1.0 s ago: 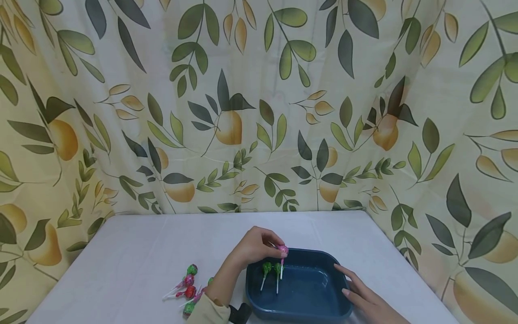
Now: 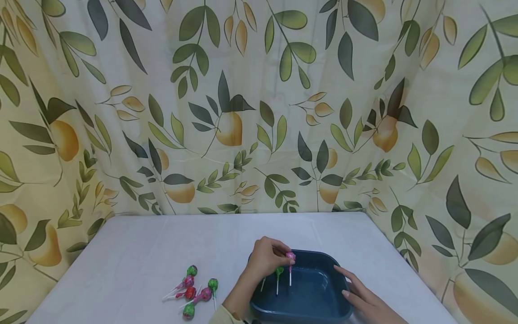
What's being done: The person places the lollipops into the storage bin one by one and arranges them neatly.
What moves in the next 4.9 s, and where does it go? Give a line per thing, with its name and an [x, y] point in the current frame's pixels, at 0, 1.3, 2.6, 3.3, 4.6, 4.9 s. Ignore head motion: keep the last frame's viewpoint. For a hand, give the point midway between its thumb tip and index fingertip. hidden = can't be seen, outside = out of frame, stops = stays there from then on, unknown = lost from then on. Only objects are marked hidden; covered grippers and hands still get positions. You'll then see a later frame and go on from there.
pink lollipop: [291, 260] [291, 270] stops
left hand: [302, 258] [301, 267] [300, 267] [297, 267] [296, 262] [292, 260]

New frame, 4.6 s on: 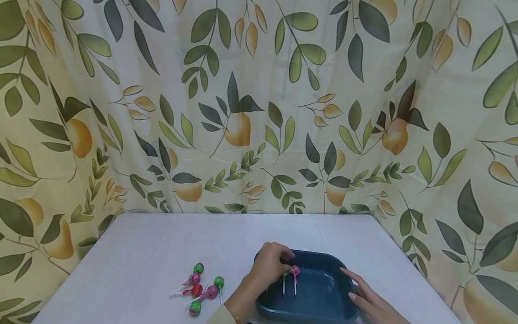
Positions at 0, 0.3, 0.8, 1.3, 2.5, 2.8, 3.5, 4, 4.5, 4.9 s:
green lollipop: [198, 269] [198, 269] [198, 269] [198, 269] [198, 269] [198, 269] [197, 269] [196, 270] [192, 262] [200, 251]
left hand: [302, 263] [298, 261] [277, 258] [253, 255] [210, 263] [208, 266] [206, 269] [207, 270] [204, 261] [211, 250]

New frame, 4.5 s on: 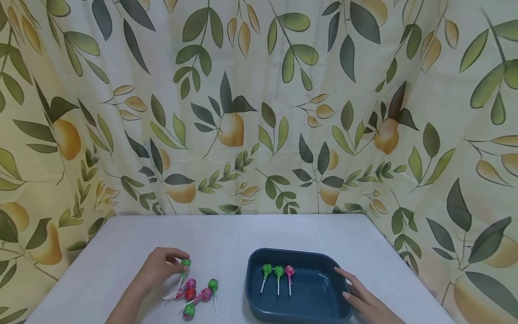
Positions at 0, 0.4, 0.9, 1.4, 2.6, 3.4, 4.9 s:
green lollipop: [185, 265] [193, 253] [213, 245] [229, 242] [269, 247] [290, 256] [301, 269]
left hand: [198, 263] [205, 252] [225, 243] [241, 241] [280, 244] [302, 254] [311, 266]

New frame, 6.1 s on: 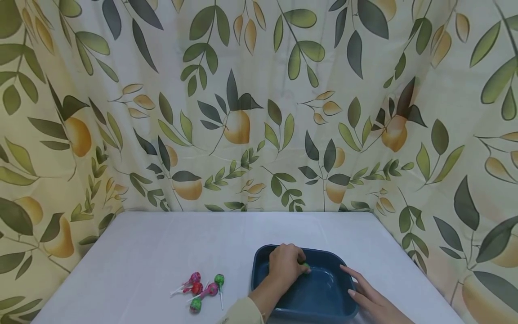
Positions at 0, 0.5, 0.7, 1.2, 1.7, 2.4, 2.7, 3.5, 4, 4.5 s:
left hand: [316, 263] [316, 261] [316, 258] [320, 259] [305, 256] [279, 254] [264, 253] [232, 259] [215, 270] [206, 280]

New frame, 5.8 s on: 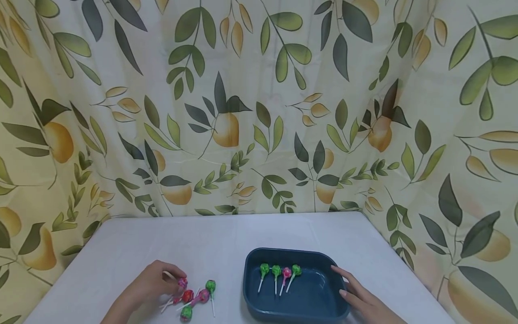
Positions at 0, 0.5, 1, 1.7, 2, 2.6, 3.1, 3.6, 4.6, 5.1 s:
pink lollipop: [181, 283] [182, 269] [195, 259] [221, 244] [232, 245] [266, 247] [285, 253] [298, 260] [309, 267] [309, 267]
left hand: [192, 283] [194, 269] [207, 258] [233, 242] [245, 241] [277, 244] [297, 250] [309, 258] [320, 263] [320, 265]

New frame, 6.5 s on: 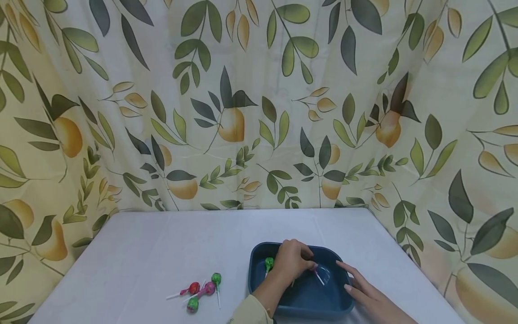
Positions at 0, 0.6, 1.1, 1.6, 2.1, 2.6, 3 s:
left hand: [323, 260] [324, 257] [324, 255] [321, 254] [317, 255] [303, 253] [293, 253]

